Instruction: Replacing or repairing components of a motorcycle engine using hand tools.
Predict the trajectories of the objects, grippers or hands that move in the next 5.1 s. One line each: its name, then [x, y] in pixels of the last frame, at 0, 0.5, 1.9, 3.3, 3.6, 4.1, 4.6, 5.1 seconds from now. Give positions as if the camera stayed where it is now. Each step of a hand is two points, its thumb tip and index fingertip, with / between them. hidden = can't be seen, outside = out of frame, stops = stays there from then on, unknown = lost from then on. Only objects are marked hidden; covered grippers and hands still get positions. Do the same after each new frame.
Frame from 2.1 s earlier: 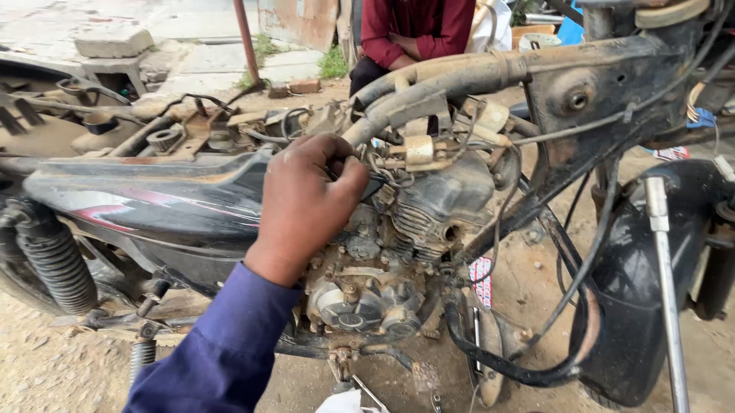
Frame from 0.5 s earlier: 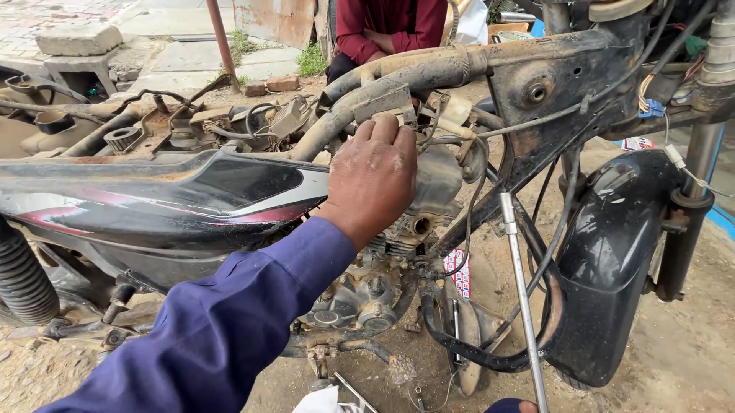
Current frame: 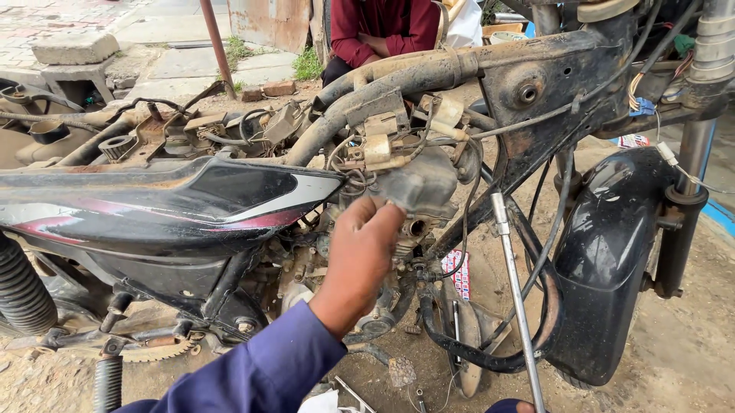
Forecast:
T-handle socket wrench: hidden [527, 278] [544, 234] [548, 251] [550, 244] [554, 249] [540, 255] [567, 303]
left hand: [402, 209]/[399, 213] [503, 224]/[512, 257] [523, 208]/[533, 278] [551, 223]/[560, 264] [551, 218]/[560, 255] [541, 219]/[552, 252] [537, 214]/[551, 248] [569, 268]/[578, 308]

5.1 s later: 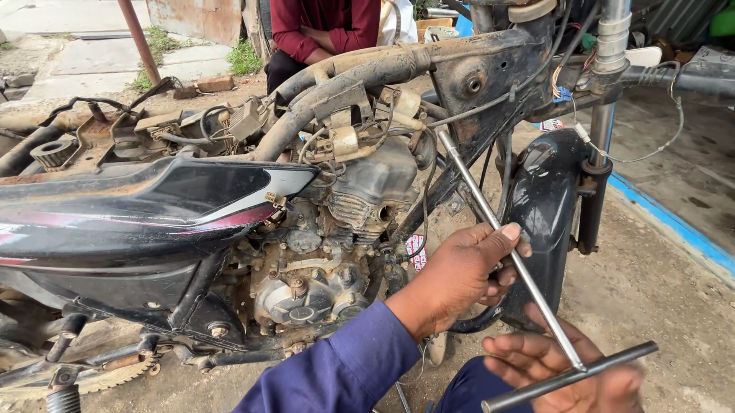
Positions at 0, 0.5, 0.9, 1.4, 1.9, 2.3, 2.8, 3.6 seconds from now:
T-handle socket wrench: [512, 255] [562, 260] [553, 256] [515, 252] [472, 212] [455, 218] [416, 225] [438, 197]
left hand: [512, 224]/[521, 256] [427, 123]/[428, 102] [441, 128]/[432, 123] [400, 118]/[380, 113] [368, 79]/[362, 79] [375, 89]/[360, 89] [388, 159]/[390, 202] [230, 163]/[337, 266]
right hand: [578, 368]/[524, 310] [639, 357]/[597, 323] [638, 353]/[599, 314] [596, 334]/[568, 306] [538, 289]/[513, 261] [497, 280]/[502, 238] [429, 282]/[443, 241] [490, 299]/[491, 256]

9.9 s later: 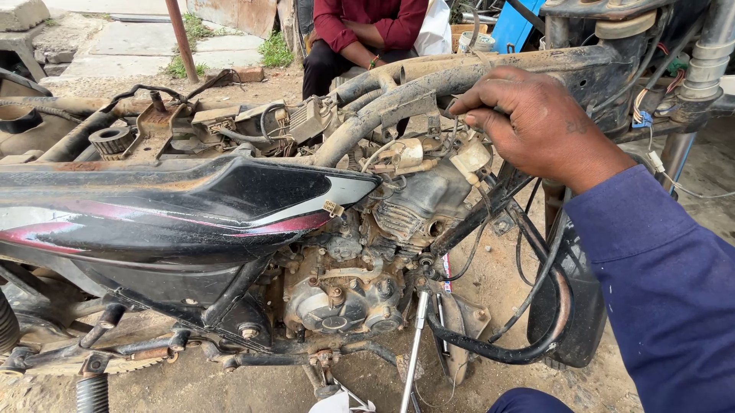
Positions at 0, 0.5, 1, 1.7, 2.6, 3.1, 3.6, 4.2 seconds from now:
T-handle socket wrench: hidden hidden [369, 344] [410, 272] [385, 261] [310, 324] [315, 331] [283, 343]
cream ignition coil with cable: [471, 158] [471, 158] [490, 205] [471, 282] [497, 292] [670, 291] [611, 374] [587, 409]
right hand: [468, 118]/[460, 109] [516, 129]/[504, 139] [473, 208]/[496, 191] [455, 281]/[444, 278] [490, 290]/[467, 287] [651, 287]/[606, 291] outside [605, 402]/outside

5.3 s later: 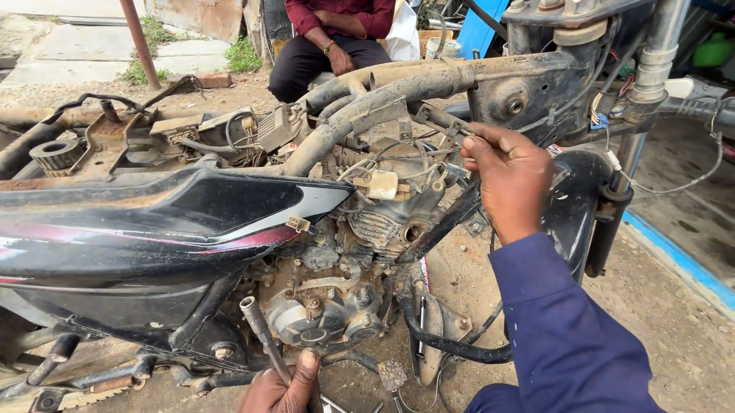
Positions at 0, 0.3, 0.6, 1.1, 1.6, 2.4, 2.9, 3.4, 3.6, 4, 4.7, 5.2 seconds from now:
T-handle socket wrench: [276, 361] [276, 357] [279, 356] [279, 358] [277, 357] [279, 356] [279, 356] [280, 356] [287, 356] [285, 360] [324, 325] [368, 312]
cream ignition coil with cable: [382, 185] [382, 185] [382, 185] [382, 185] [382, 185] [382, 185] [382, 185] [382, 185] [382, 185] [416, 157] [423, 289] [420, 298]
left hand: [309, 352]/[307, 406] [309, 350]/[307, 405] [309, 345]/[308, 404] [310, 346]/[309, 407] [312, 341]/[308, 405] [308, 344]/[306, 401] [308, 343]/[305, 405] [309, 342]/[305, 403] [311, 341]/[301, 407] [307, 343]/[294, 405] [345, 302]/[370, 324] [387, 289]/[392, 322]
right hand: [472, 139]/[473, 126] [456, 134]/[461, 123] [450, 135]/[456, 132] [448, 140]/[453, 131] [448, 132]/[454, 140] [443, 129]/[454, 153] [439, 134]/[462, 141] [467, 120]/[480, 130] [366, 213]/[375, 150] [410, 187]/[419, 156] [413, 303]/[416, 264] [419, 303]/[428, 279]

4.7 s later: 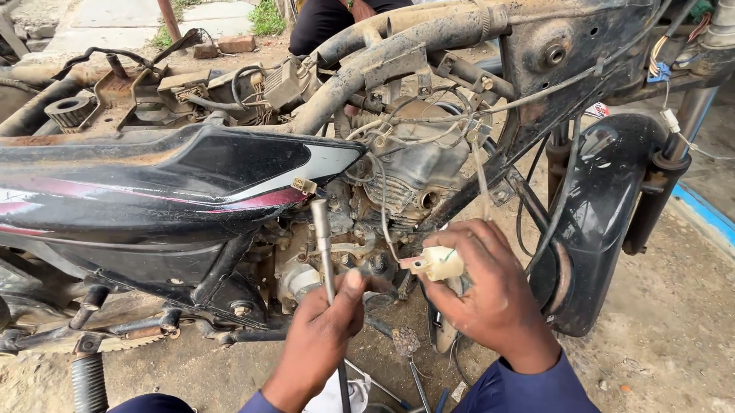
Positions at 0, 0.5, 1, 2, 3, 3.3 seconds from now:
T-handle socket wrench: [332, 298] [381, 285] [372, 303] [384, 333] [362, 329] [360, 328]
cream ignition coil with cable: [442, 263] [442, 272] [409, 276] [488, 293] [593, 350] [533, 283]
left hand: [355, 275]/[383, 299] [402, 262]/[406, 297] [419, 289]/[401, 283] [433, 335]/[420, 313] [403, 321]/[402, 319] [400, 318]/[390, 337]
right hand: [429, 278]/[435, 235] [437, 278]/[447, 252] [426, 301]/[430, 258] [513, 203]/[496, 189] [584, 197]/[561, 182] [637, 88]/[622, 80]

